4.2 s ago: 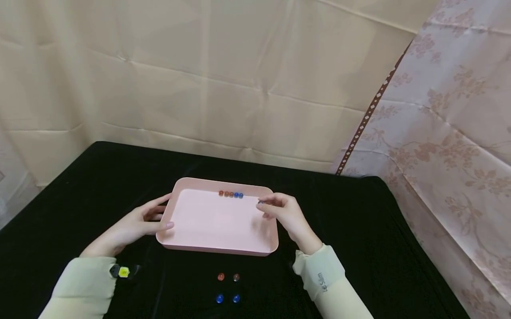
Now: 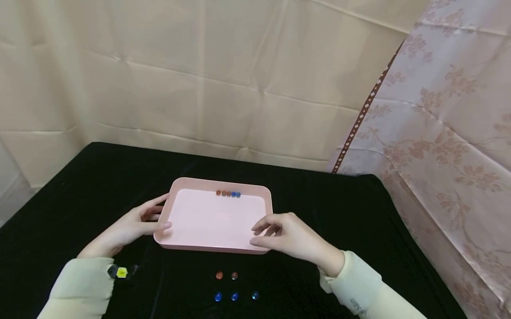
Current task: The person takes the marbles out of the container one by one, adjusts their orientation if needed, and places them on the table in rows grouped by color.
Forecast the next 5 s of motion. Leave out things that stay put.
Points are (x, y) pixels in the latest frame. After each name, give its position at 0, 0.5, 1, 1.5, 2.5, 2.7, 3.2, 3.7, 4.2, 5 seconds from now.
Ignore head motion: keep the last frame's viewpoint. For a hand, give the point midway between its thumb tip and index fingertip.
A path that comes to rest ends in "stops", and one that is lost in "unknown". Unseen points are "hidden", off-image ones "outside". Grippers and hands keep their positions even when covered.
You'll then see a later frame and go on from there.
right hand: (252, 238) (239, 210) (234, 194) (233, 182) (226, 180) (228, 182) (233, 188) (237, 194) (239, 195) (241, 197)

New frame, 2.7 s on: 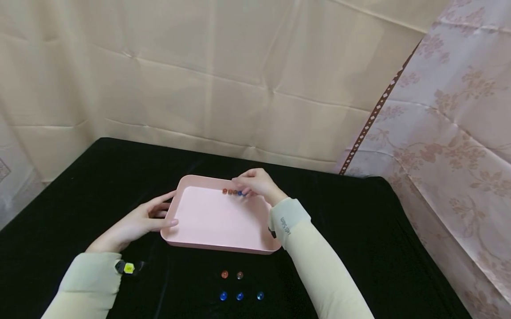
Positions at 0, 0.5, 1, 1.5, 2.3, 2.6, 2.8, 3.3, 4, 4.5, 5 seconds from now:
blue glass marble: hidden (245, 194) hidden hidden hidden hidden hidden hidden hidden (240, 188) (248, 206)
right hand: (235, 181) (240, 187) (244, 193) (246, 194) (247, 197) (247, 198) (247, 198) (245, 195) (238, 191) (239, 190) (247, 207)

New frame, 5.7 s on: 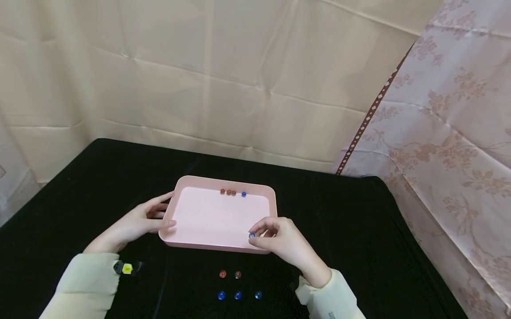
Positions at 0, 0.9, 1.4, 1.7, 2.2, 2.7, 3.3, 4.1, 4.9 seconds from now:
blue glass marble: (252, 236) (263, 273) (272, 287) (275, 293) stops
right hand: (250, 237) (263, 275) (272, 288) (274, 295) (275, 297) (274, 298) (276, 288) (274, 245) (267, 220)

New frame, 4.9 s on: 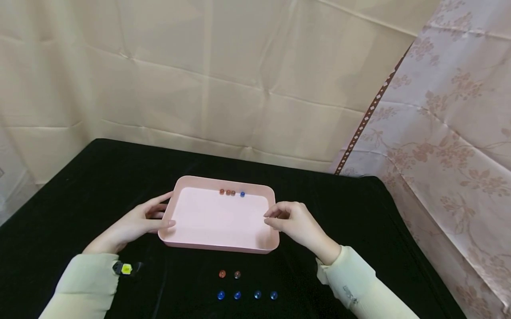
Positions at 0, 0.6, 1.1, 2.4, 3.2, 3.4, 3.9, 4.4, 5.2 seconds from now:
right hand: (266, 219) (261, 209) (254, 205) (249, 207) (243, 199) (243, 198) (242, 195) (242, 198) (244, 205)

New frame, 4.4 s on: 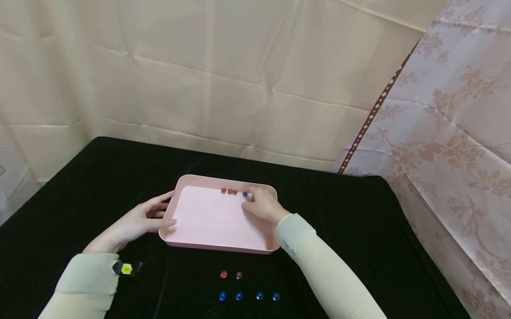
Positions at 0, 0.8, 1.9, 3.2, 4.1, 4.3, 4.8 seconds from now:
blue glass marble: (245, 194) (247, 202) (250, 199) (259, 210) (265, 225) (266, 229) (271, 246)
right hand: (243, 197) (245, 205) (248, 200) (257, 211) (263, 227) (264, 231) (269, 249)

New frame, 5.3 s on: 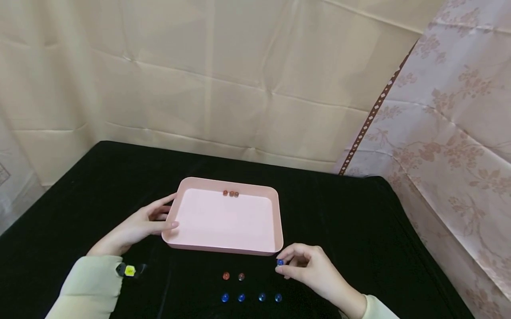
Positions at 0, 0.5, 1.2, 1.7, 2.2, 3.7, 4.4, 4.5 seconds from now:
blue glass marble: (280, 262) (293, 283) (298, 295) stops
right hand: (279, 265) (293, 284) (298, 296) (297, 298) (296, 299) (269, 220) (254, 197) (252, 194)

